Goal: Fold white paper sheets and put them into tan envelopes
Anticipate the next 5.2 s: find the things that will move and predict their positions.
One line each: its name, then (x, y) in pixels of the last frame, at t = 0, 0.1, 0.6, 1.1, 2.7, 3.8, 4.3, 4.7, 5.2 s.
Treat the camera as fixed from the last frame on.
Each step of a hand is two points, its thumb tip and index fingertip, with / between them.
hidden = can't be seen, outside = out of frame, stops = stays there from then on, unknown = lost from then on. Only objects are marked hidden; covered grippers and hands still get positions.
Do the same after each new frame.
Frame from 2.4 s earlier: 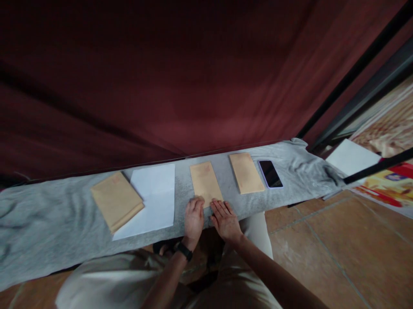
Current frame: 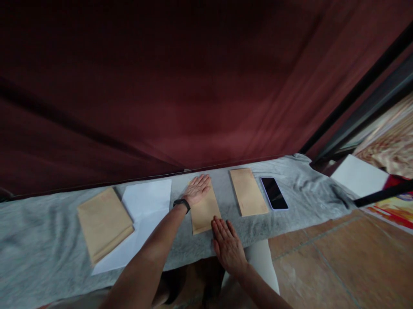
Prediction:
left hand: (208, 188)/(211, 179) (209, 189)/(212, 180) (211, 199)/(214, 189) (209, 220)/(215, 208) (202, 225)/(198, 217) (202, 226)/(195, 215) (197, 215)/(197, 203) (205, 190)/(206, 180) (210, 196)/(213, 186)
right hand: (215, 240)/(213, 222) (215, 240)/(212, 222) (215, 240)/(213, 223) (215, 240)/(212, 223) (215, 241)/(213, 225) (216, 236)/(210, 235) (220, 242)/(213, 231) stops

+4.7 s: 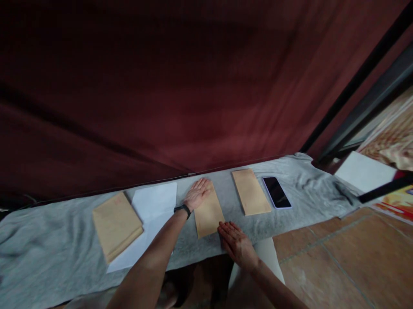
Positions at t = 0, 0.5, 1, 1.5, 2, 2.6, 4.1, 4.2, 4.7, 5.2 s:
left hand: (209, 191)/(209, 182) (213, 197)/(216, 187) (218, 209)/(222, 198) (221, 225)/(225, 211) (225, 248)/(226, 226) (225, 261)/(221, 236) (225, 266)/(222, 236) (226, 265)/(222, 238) (218, 264)/(217, 241) (210, 238)/(214, 228)
right hand: (225, 241)/(216, 229) (225, 242)/(216, 229) (226, 243)/(216, 230) (226, 242)/(218, 230) (228, 241)/(220, 233) (211, 231)/(207, 217) (199, 218)/(193, 210) (201, 223)/(194, 216) (216, 248)/(210, 233) (224, 230)/(221, 218)

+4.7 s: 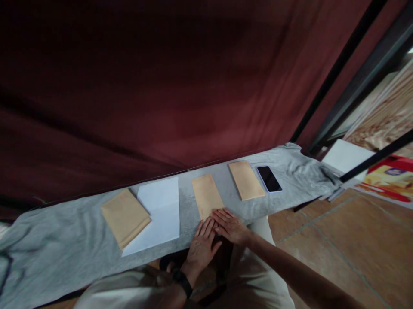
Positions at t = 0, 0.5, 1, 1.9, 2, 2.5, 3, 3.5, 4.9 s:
left hand: (220, 242)/(218, 224) (212, 221)/(214, 214) (207, 214)/(209, 204) (205, 216)/(200, 216) (207, 218)/(203, 218) (208, 215)/(205, 216) (215, 214)/(215, 214) (210, 216)/(206, 217) (211, 193)/(209, 183)
right hand: (217, 229)/(211, 217) (223, 214)/(220, 204) (222, 203)/(220, 198) (219, 217)/(220, 218) (220, 216)/(221, 217) (220, 224)/(212, 210) (230, 204)/(226, 202) (226, 209)/(226, 209) (223, 226)/(213, 216)

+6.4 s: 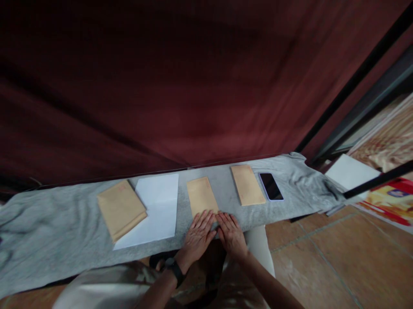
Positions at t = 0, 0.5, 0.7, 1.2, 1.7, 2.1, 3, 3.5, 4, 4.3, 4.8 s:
tan envelope: (203, 198) (202, 199) (202, 198) (197, 189) (199, 199) (199, 199) (201, 199) (226, 187) (226, 199) (234, 190) (248, 183)
left hand: (214, 232)/(216, 217) (207, 224)/(214, 212) (210, 221)/(214, 210) (191, 207)/(196, 212) (199, 217)/(203, 229) (208, 232)/(204, 217) (202, 216)/(197, 204) (215, 213)/(209, 208) (226, 218)/(223, 211) (235, 209)/(230, 203) (246, 196)/(242, 192)
right hand: (221, 230)/(215, 217) (221, 213)/(216, 208) (222, 210)/(217, 207) (217, 215)/(211, 203) (206, 237)/(202, 222) (210, 234)/(205, 220) (214, 226)/(211, 211) (235, 211)/(232, 213) (239, 213)/(238, 216) (249, 208)/(247, 213) (259, 196)/(259, 203)

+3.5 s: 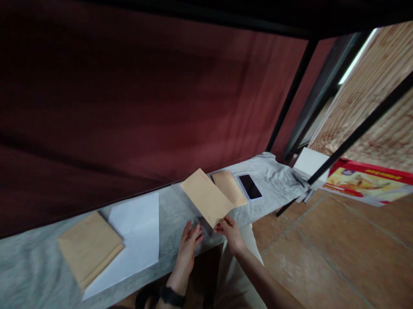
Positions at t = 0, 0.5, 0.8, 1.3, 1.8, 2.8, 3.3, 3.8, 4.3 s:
tan envelope: (206, 197) (209, 208) (216, 198) (229, 188) stops
left hand: (200, 226)/(193, 222) (211, 228)/(208, 222) (218, 217)/(214, 212) (228, 201)/(225, 198) (228, 199)/(221, 197) (227, 210)/(228, 205) (231, 202)/(232, 193) (236, 192)/(234, 182) (236, 194)/(234, 184)
right hand: (218, 219)/(216, 222) (222, 220)/(223, 223) (231, 212)/(231, 218) (240, 199)/(241, 205) (243, 202)/(242, 204) (243, 202)/(241, 200) stops

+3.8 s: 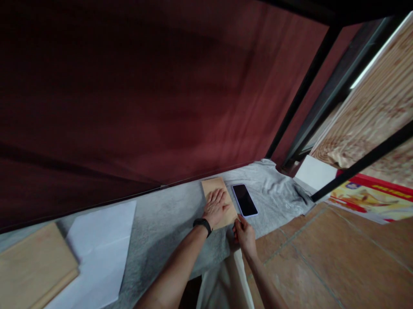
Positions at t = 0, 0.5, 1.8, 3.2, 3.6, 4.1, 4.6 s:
white paper sheet: (92, 262) (92, 262) (90, 260) (149, 244) (168, 234) stops
left hand: (229, 205)/(227, 194) (229, 207)/(227, 195) (119, 289)/(107, 279) (153, 294)/(159, 270) (147, 291)/(161, 265) (161, 287)/(169, 270) (178, 228)/(177, 214)
right hand: (236, 219)/(234, 215) (237, 220)/(236, 216) (206, 246)/(205, 235) (177, 242)/(180, 239) (195, 236)/(193, 234) (179, 238)/(176, 226) (177, 243)/(175, 229)

